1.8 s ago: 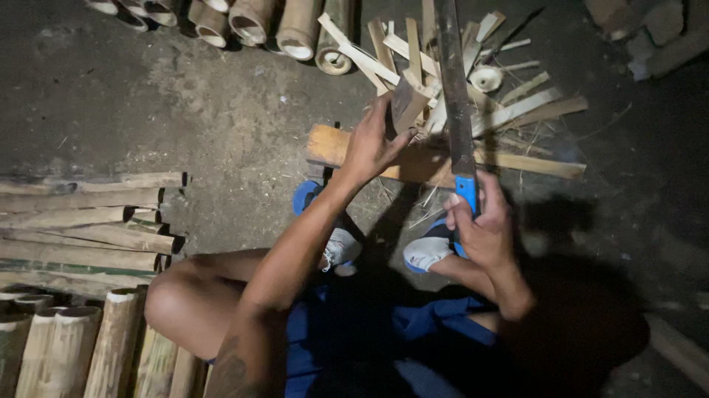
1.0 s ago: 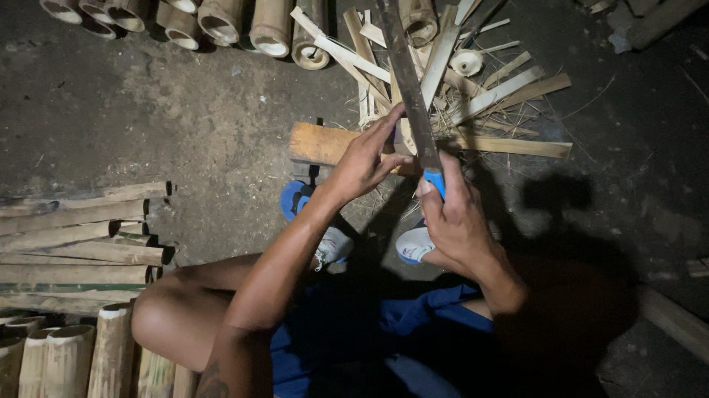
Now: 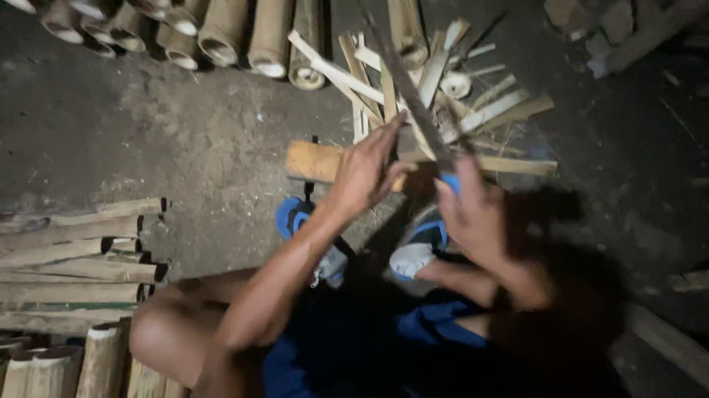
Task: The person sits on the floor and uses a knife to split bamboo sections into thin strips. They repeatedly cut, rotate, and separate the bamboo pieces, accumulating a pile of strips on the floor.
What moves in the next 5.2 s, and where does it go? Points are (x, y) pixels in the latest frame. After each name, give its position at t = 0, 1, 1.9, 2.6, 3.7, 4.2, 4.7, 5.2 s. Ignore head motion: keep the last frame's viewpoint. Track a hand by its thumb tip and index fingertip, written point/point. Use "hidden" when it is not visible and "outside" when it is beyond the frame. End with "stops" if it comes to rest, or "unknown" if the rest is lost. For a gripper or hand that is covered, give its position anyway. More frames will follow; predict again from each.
machete with blue handle: (417, 111) (373, 125) (375, 156) (365, 171) (345, 154) (320, 148) (327, 144) (431, 173)
flat bamboo slat: (412, 138) (379, 105) (418, 110) (350, 95) (326, 113) (315, 117) (319, 117) (318, 138)
left hand: (410, 164)/(395, 113) (338, 23)/(315, 23) (343, 97)/(330, 107) (357, 84)/(348, 79) (311, 94)/(298, 70) (286, 99)/(269, 71) (292, 90)/(275, 62) (289, 92)/(283, 84)
right hand: (436, 172)/(448, 147) (408, 147)/(423, 142) (392, 167)/(402, 157) (367, 195)/(372, 190) (362, 192)/(372, 180) (359, 200)/(364, 189) (360, 204)/(365, 194) (422, 211)/(429, 203)

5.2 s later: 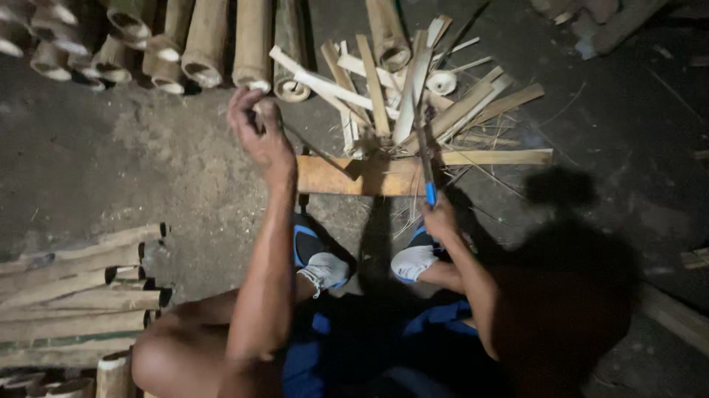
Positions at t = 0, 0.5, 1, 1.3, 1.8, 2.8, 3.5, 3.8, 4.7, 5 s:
machete with blue handle: (427, 166) (343, 189) (335, 186) (349, 187) (374, 194) (367, 196) (383, 193) (349, 179) (337, 171) (343, 181)
flat bamboo slat: (305, 146) (316, 176) (312, 181) (309, 175) (304, 167) (288, 161) (299, 161) (300, 147) (315, 140) (299, 139)
left hand: (269, 103)/(262, 95) (303, 159)/(290, 154) (291, 167)/(285, 167) (283, 157)/(279, 155) (273, 150)/(269, 147) (238, 135)/(235, 135) (259, 139)/(255, 125) (295, 139)/(274, 111) (293, 118)/(284, 116) (267, 118)/(259, 116)
right hand: (422, 205)/(428, 196) (374, 232)/(375, 235) (365, 228)/(370, 226) (371, 215)/(381, 211) (378, 214)/(383, 210) (377, 216)/(383, 215) (389, 208)/(390, 214) (369, 214)/(371, 222) (357, 205)/(359, 208) (352, 199)/(354, 204)

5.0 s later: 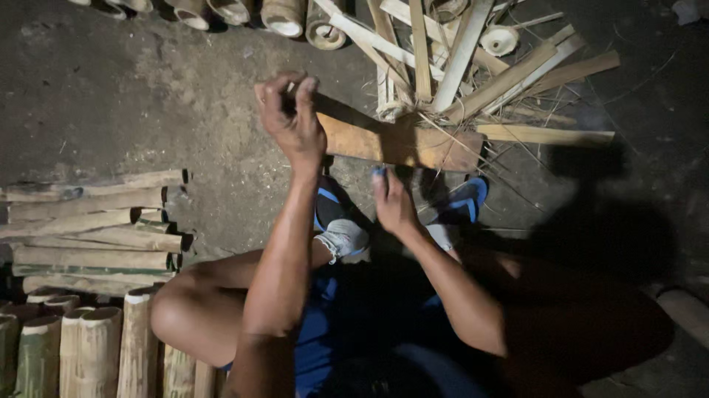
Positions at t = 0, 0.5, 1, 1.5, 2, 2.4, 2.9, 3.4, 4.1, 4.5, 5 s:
machete with blue handle: (374, 155) (416, 173) (411, 168) (357, 169) (359, 165) (386, 163) (396, 156) (393, 150) (379, 148) (275, 168) (293, 151)
flat bamboo slat: (338, 111) (309, 87) (332, 99) (330, 130) (332, 136) (335, 129) (336, 115) (331, 115) (265, 77) (145, 182) hidden
left hand: (305, 82)/(297, 80) (331, 106)/(296, 93) (358, 120)/(343, 113) (260, 103)/(280, 91) (271, 108)/(293, 113) (320, 101)/(292, 69) (326, 77)/(304, 74) (307, 70)/(289, 65) (274, 94)/(271, 94) (212, 177)/(211, 181) (159, 161)/(133, 157)
right hand: (382, 176)/(382, 180) (425, 203)/(423, 217) (420, 206)/(417, 221) (373, 195)/(375, 195) (391, 203)/(392, 199) (405, 195)/(404, 205) (400, 177)/(404, 177) (404, 178)/(408, 185) (400, 185)/(399, 201) (307, 190)/(318, 200) (326, 191)/(333, 179)

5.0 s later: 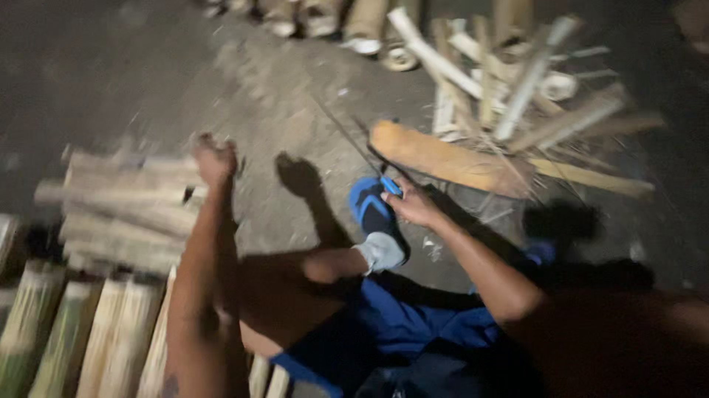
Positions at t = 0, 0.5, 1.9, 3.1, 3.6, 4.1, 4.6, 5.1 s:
machete with blue handle: (360, 153) (611, 157) (553, 66) (538, 124) (561, 121) (583, 118) (619, 117) (613, 142)
thick hollow bamboo tube: (513, 27) (513, 27) (513, 27) (506, 43) (531, 183) (535, 189) (561, 181) (515, 105)
bunch of thin bamboo scraps: (521, 91) (521, 91) (576, 110) (644, 118) stops
left hand: (231, 144)/(207, 136) (474, 118)/(452, 129) (498, 70)/(486, 65) (518, 54)/outside (499, 218)/(498, 148) (544, 232)/(519, 181) (564, 230)/(570, 145) (535, 143)/(491, 42)
right hand: (386, 196)/(392, 186) (556, 194)/(569, 198) (533, 113)/(536, 102) (533, 145)/(531, 141) (517, 223)/(520, 206) (546, 215)/(556, 195) (583, 200)/(585, 189) (594, 212)/(613, 172)

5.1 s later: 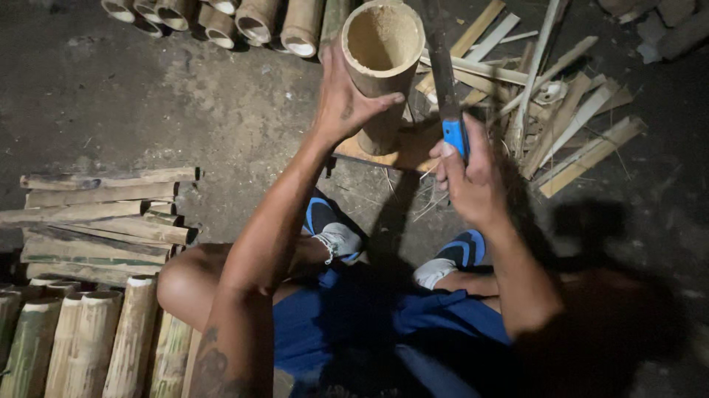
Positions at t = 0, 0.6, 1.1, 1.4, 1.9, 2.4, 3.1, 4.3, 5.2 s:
machete with blue handle: (445, 88) (485, 100) (448, 115) (473, 84) (441, 70) (480, 69) (459, 85) (445, 79) (473, 73)
thick hollow bamboo tube: (381, 75) (410, 94) (427, 91) (436, 82) (415, 67) (427, 66) (406, 95) (406, 80) (436, 68)
left hand: (403, 104)/(346, 27) (414, 128)/(378, 48) (433, 131)/(396, 42) (447, 113)/(405, 36) (436, 106)/(378, 26) (447, 97)/(403, 27) (406, 142)/(390, 53) (419, 128)/(385, 43) (449, 106)/(404, 33)
right hand: (446, 146)/(455, 114) (480, 171)/(490, 145) (431, 160)/(436, 155) (466, 127)/(478, 122) (436, 134)/(446, 139) (468, 105)/(472, 108) (460, 158)/(476, 115) (437, 115)/(462, 86) (466, 112)/(469, 117)

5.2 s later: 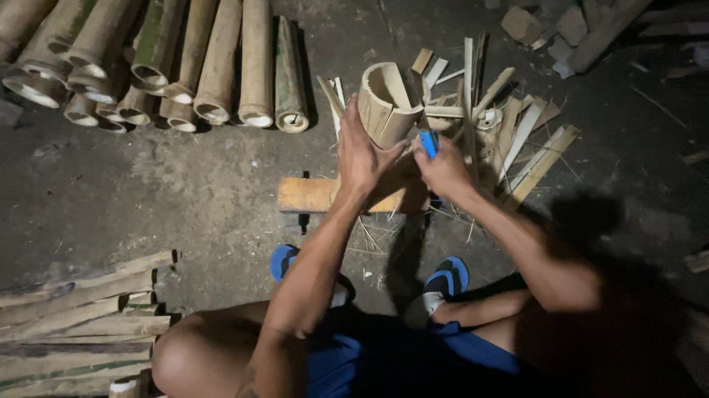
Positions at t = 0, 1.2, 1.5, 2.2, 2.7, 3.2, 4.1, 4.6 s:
machete with blue handle: (420, 116) (394, 124) (392, 123) (392, 119) (388, 147) (395, 100) (405, 134) (404, 134)
thick hollow bamboo tube: (387, 119) (369, 145) (369, 143) (366, 131) (362, 141) (374, 127) (378, 152) (378, 152)
left hand: (406, 148)/(353, 98) (375, 176)/(347, 103) (373, 175)/(348, 103) (379, 167)/(340, 116) (383, 163)/(328, 108) (393, 149)/(338, 109) (379, 187)/(356, 112) (382, 188)/(356, 108)
right hand: (422, 149)/(426, 152) (410, 177)/(414, 146) (410, 178)/(413, 146) (406, 167)/(416, 149) (379, 185)/(383, 188) (416, 145)/(422, 137) (424, 187)/(424, 156) (425, 188)/(428, 159)

